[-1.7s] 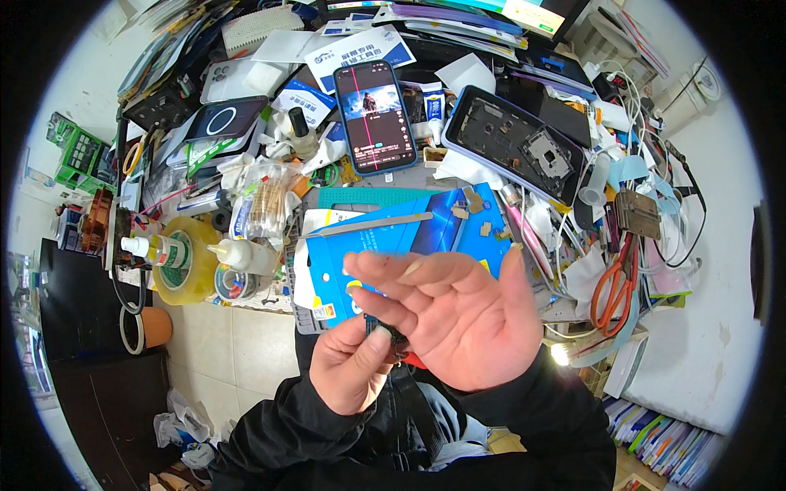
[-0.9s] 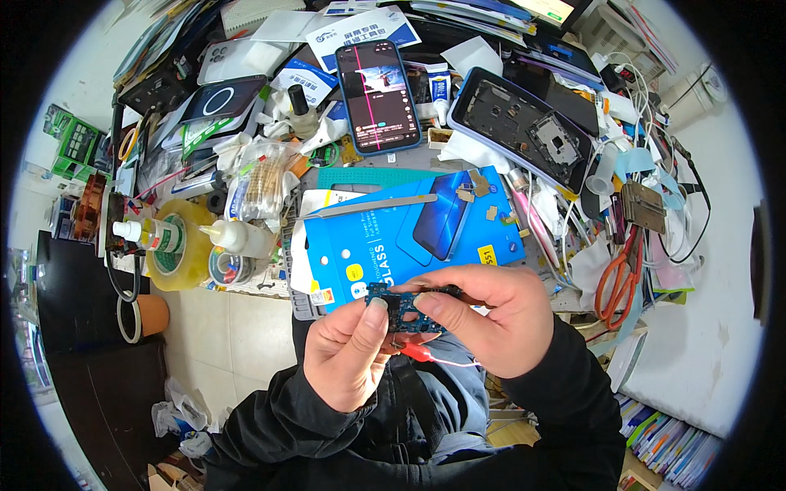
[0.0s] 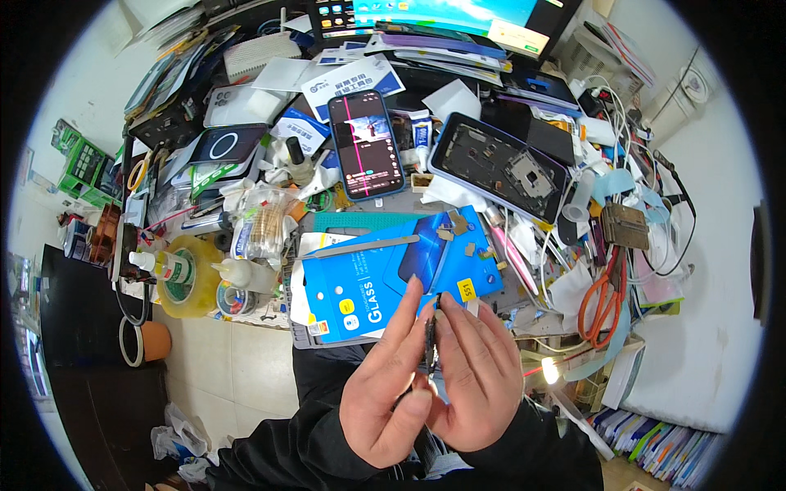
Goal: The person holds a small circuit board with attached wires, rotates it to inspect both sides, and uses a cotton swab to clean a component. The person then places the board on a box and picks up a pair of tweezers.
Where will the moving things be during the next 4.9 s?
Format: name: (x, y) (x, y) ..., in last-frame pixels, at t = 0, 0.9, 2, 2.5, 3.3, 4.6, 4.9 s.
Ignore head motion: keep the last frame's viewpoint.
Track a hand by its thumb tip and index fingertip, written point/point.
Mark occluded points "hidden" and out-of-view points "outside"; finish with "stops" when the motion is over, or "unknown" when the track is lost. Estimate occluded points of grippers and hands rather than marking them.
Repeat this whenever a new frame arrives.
small blue circuit board with attached wires: (431, 344) (469, 331) (464, 328) (465, 324) (456, 329) (407, 316) (405, 314)
left hand: (426, 390)/(426, 310) (434, 349)/(447, 319) (433, 346)/(445, 316) (447, 351)/(459, 327) (429, 337)/(443, 319) (343, 304)/(408, 295) (344, 301)/(403, 291)
right hand: (429, 369)/(440, 321) (490, 333)/(473, 348) (486, 324)/(466, 339) (487, 320)/(469, 340) (468, 330)/(447, 328) (492, 280)/(401, 239) (510, 257)/(398, 229)

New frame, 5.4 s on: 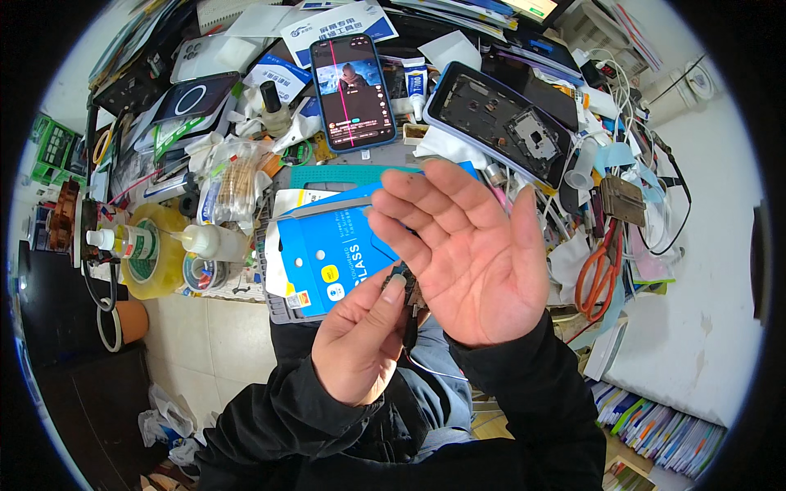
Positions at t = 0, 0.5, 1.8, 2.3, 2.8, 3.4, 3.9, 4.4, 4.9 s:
small blue circuit board with attached wires: (409, 285) (412, 290) (435, 300) (436, 304) (426, 320) (425, 302) (413, 302) (413, 303) (422, 310)
left hand: (390, 289)/(415, 252) (388, 299)/(418, 265) (408, 307)/(430, 270) (409, 311)/(431, 274) (400, 310)/(427, 277) (405, 318)/(433, 280) (415, 309)/(424, 273) (423, 313)/(429, 273) (423, 316)/(430, 278)
right hand: (537, 193)/(430, 156) (538, 196)/(436, 164) (572, 175)/(465, 142) (579, 182)/(477, 153) (628, 322)/(428, 312) (566, 336)/(425, 320) (554, 305)/(425, 312) (575, 288)/(445, 322) (577, 232)/(496, 232)

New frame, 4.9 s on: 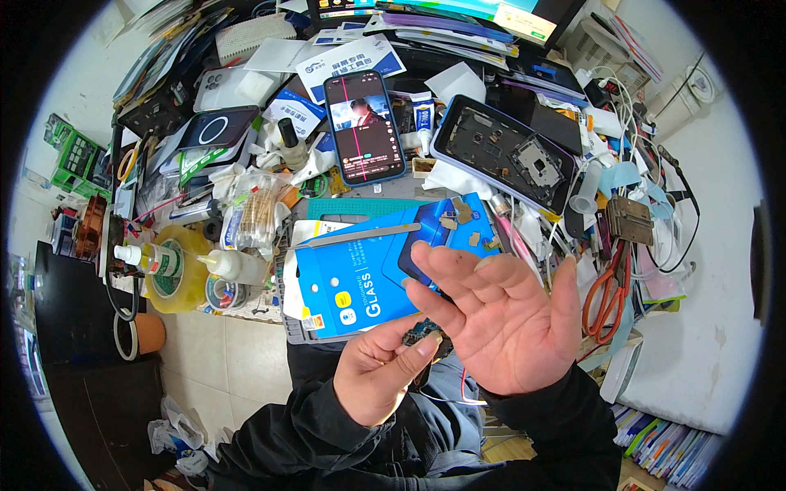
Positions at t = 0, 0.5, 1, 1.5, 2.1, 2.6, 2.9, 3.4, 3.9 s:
small blue circuit board with attached wires: (427, 334) (424, 345) (424, 346) (422, 348) (420, 351) (418, 352) (446, 322) (439, 333) (442, 336)
left hand: (428, 340)/(437, 304) (439, 355)/(455, 332) (438, 355)/(454, 333) (438, 358)/(455, 337) (436, 363)/(455, 339) (435, 358)/(453, 338) (420, 343)/(435, 302) (430, 349)/(443, 310) (434, 348)/(452, 316)
right hand: (572, 258)/(484, 263) (587, 249)/(456, 207) unknown

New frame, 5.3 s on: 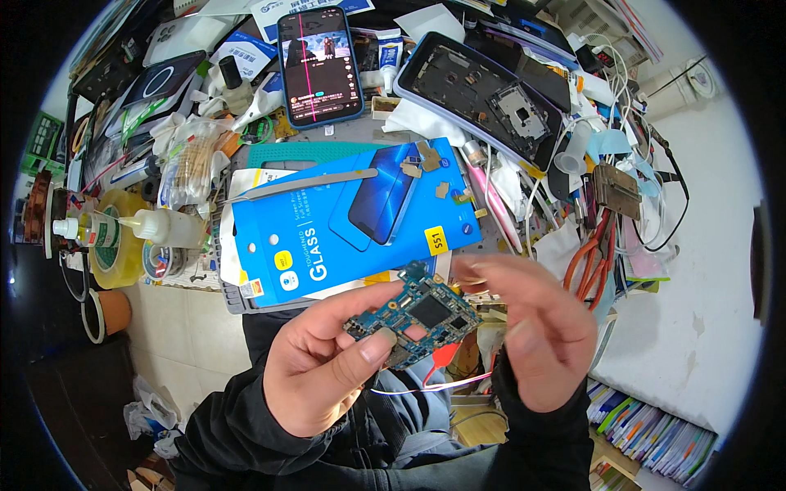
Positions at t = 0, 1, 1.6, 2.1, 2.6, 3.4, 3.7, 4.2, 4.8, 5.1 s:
small blue circuit board with attached wires: (415, 319) (430, 325) (426, 314) (415, 333) (415, 330) (410, 330) (402, 331) (394, 329) (400, 330) (403, 330)
left hand: (374, 345)/(393, 281) (385, 349)/(406, 283) (402, 349)/(415, 290) (418, 353)/(430, 294) (413, 353)/(427, 303) (412, 347)/(423, 302) (406, 340)/(419, 300) (400, 338)/(409, 295) (403, 342)/(411, 297) (399, 346)/(415, 296)
right hand: (508, 333)/(485, 259) (476, 354)/(461, 330) (670, 350)/(590, 215) (632, 283)/(534, 245) (618, 281)/(521, 275) (608, 283)/(514, 305) (593, 277)/(484, 291) (586, 280)/(466, 290) (588, 287)/(476, 294) (620, 269)/(516, 253)

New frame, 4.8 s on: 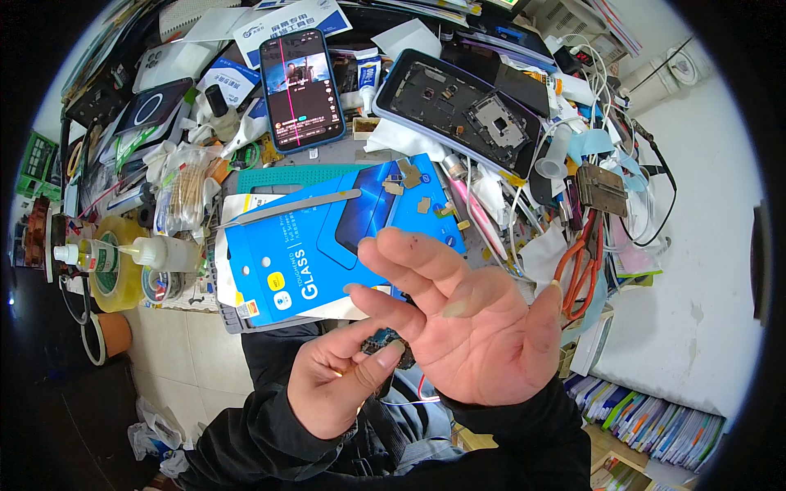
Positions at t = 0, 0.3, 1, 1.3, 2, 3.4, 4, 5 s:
small blue circuit board with attached wires: (391, 342) (393, 342) (392, 354) (387, 353) (394, 354) (415, 338) (414, 337) (400, 348)
left hand: (394, 354)/(400, 310) (389, 357)/(402, 310) (403, 371)/(409, 317) (399, 366)/(407, 318) (403, 367)/(414, 322) (383, 361)/(399, 311) (384, 363)/(400, 309) (407, 366)/(417, 322)
right hand: (566, 292)/(448, 307) (594, 272)/(476, 269) (582, 227)/(422, 151) (552, 222)/(418, 161) (560, 229)/(432, 171) (618, 245)/(587, 162) (619, 243)/(591, 153) (567, 230)/(460, 162)

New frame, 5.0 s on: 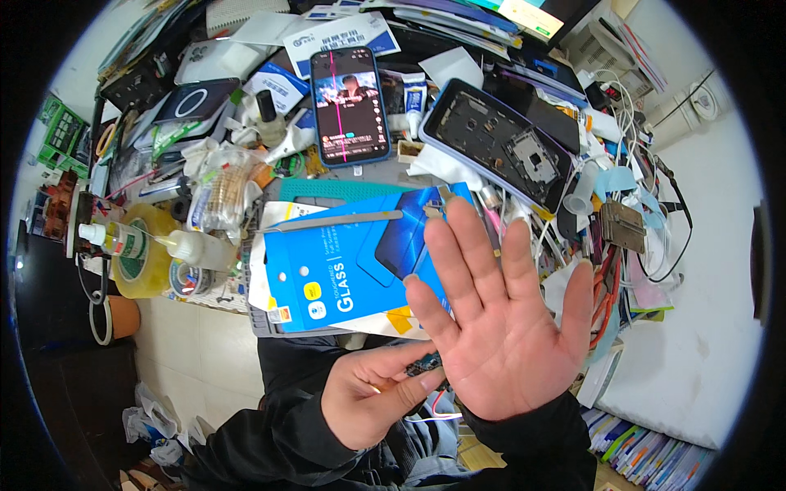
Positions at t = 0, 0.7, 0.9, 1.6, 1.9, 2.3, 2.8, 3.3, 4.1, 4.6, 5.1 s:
small blue circuit board with attached wires: (427, 365) (422, 366) (420, 369) (420, 375) (422, 374) (421, 371) (420, 369) (421, 347) (420, 346) (418, 347) (428, 337)
left hand: (432, 382)/(445, 341) (429, 386)/(442, 343) (428, 388)/(441, 344) (424, 397)/(444, 353) (426, 394)/(444, 352) (426, 393)/(443, 348) (424, 390)/(442, 346) (408, 359)/(417, 318) (402, 366)/(416, 320) (402, 367)/(418, 321) (402, 355)/(413, 312)

